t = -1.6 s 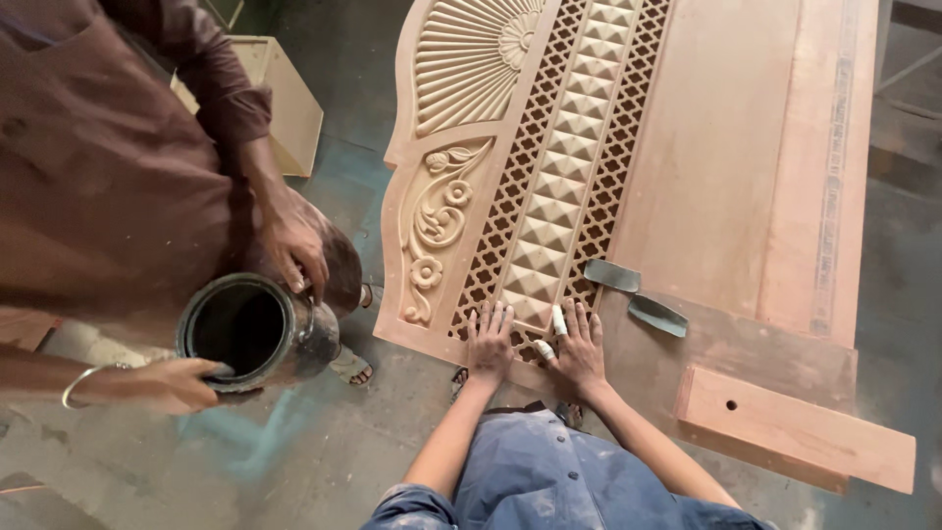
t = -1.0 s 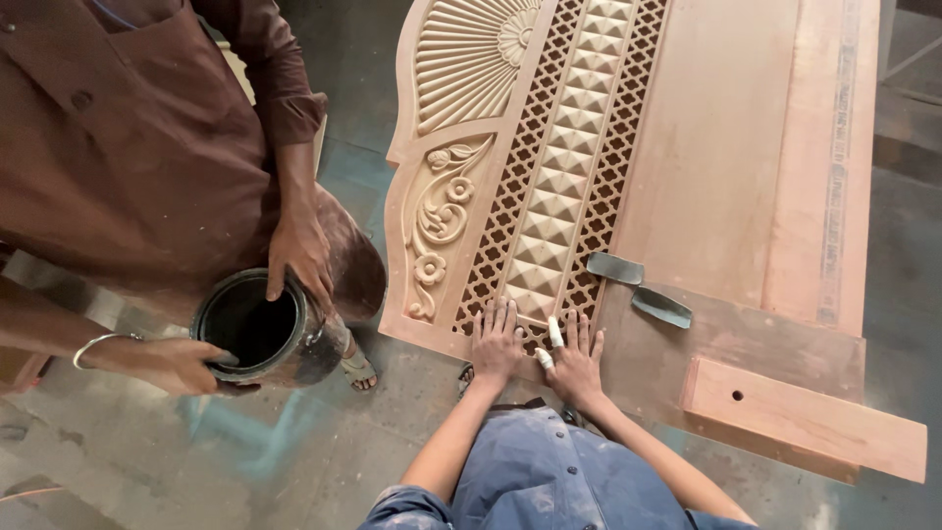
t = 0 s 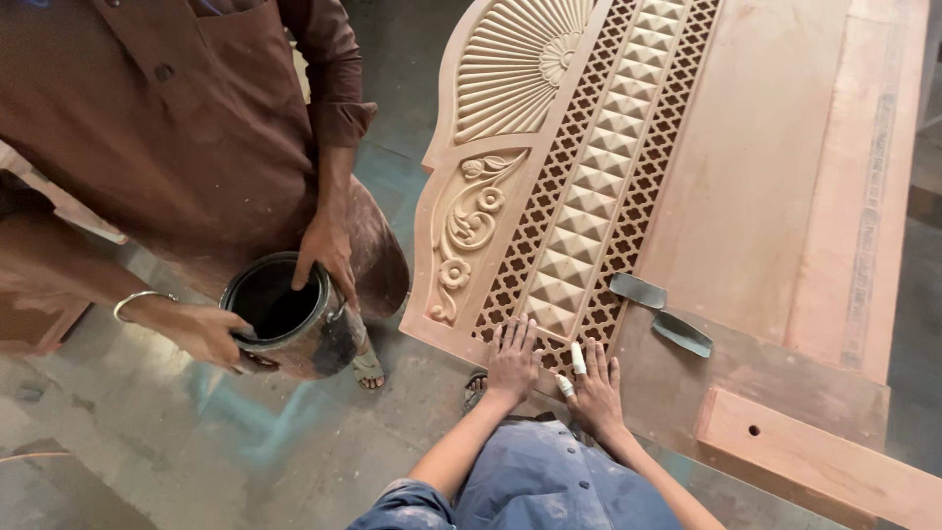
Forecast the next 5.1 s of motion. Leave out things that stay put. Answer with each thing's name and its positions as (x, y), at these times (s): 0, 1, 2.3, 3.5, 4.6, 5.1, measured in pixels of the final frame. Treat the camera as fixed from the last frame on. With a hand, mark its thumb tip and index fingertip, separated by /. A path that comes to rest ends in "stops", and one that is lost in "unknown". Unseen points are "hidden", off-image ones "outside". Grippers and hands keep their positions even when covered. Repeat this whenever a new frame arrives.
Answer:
right hand: (557, 374)/(576, 336) (561, 373)/(578, 336) (553, 382)/(570, 350) (553, 377)/(572, 341) (561, 393)/(573, 358) (549, 351)/(571, 320)

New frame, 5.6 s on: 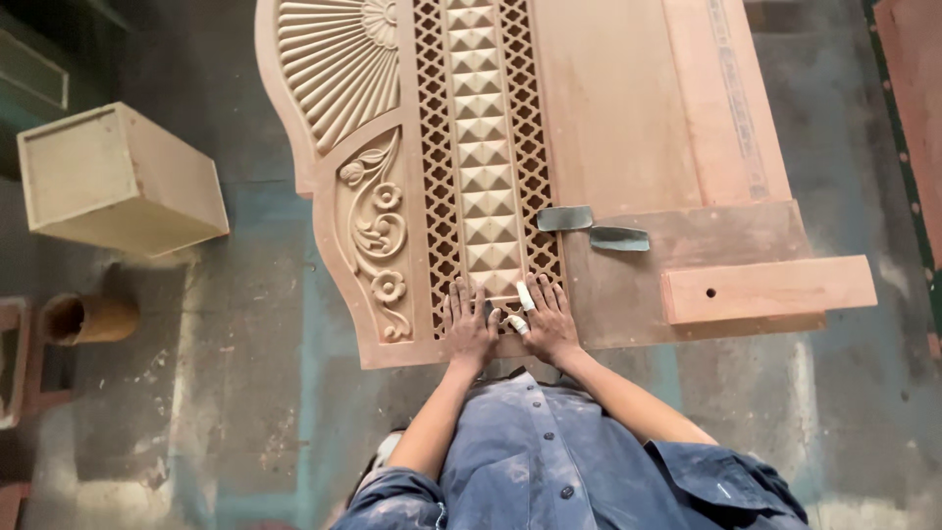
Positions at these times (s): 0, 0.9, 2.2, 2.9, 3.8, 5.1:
left hand: (499, 308)/(481, 279) (484, 277)/(460, 241) (483, 227)/(467, 197) (469, 236)/(457, 213) (518, 283)/(510, 255) (522, 282)/(513, 255)
right hand: (512, 317)/(519, 278) (520, 322)/(533, 285) (513, 291)/(529, 263) (511, 283)/(527, 259) (526, 295)/(533, 270) (530, 290)/(536, 267)

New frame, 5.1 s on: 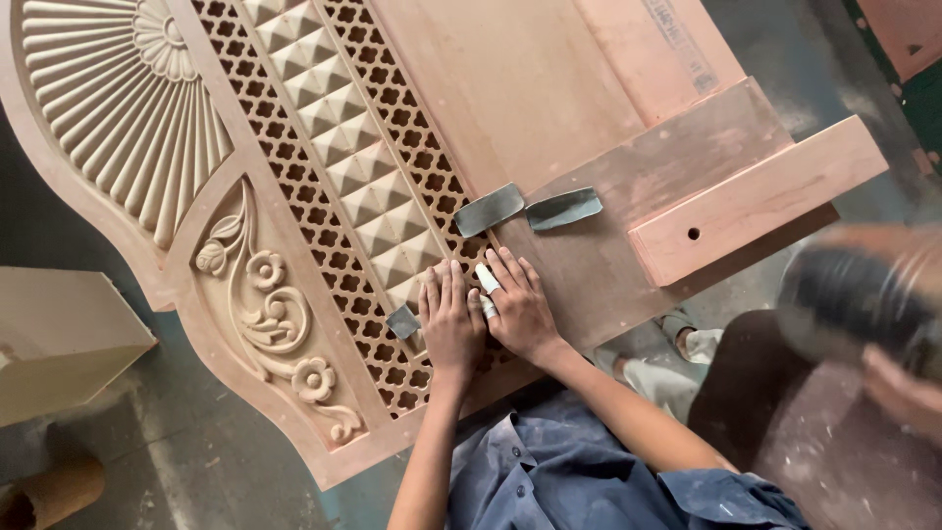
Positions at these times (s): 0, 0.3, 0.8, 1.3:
right hand: (486, 297)/(483, 267) (485, 297)/(481, 266) (481, 294)/(479, 261) (479, 280)/(480, 248)

